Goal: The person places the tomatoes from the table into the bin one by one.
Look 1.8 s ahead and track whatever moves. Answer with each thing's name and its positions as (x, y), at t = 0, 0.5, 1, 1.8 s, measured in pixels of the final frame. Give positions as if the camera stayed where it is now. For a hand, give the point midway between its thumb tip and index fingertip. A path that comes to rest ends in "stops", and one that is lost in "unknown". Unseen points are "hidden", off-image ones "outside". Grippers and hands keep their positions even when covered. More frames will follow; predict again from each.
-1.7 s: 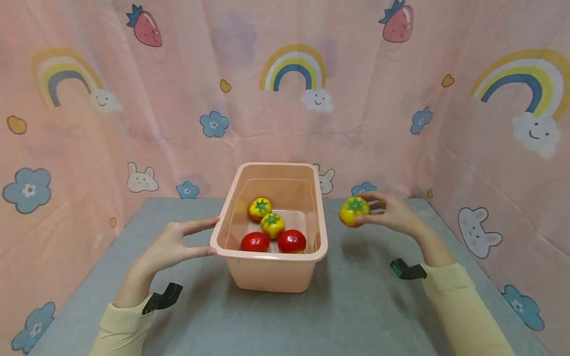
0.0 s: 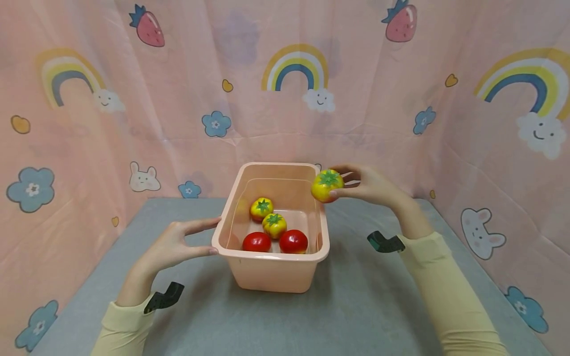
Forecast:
yellow and red tomato: (327, 186) (318, 182) (300, 206) (276, 237)
right hand: (337, 182) (329, 178) (316, 174) (329, 178)

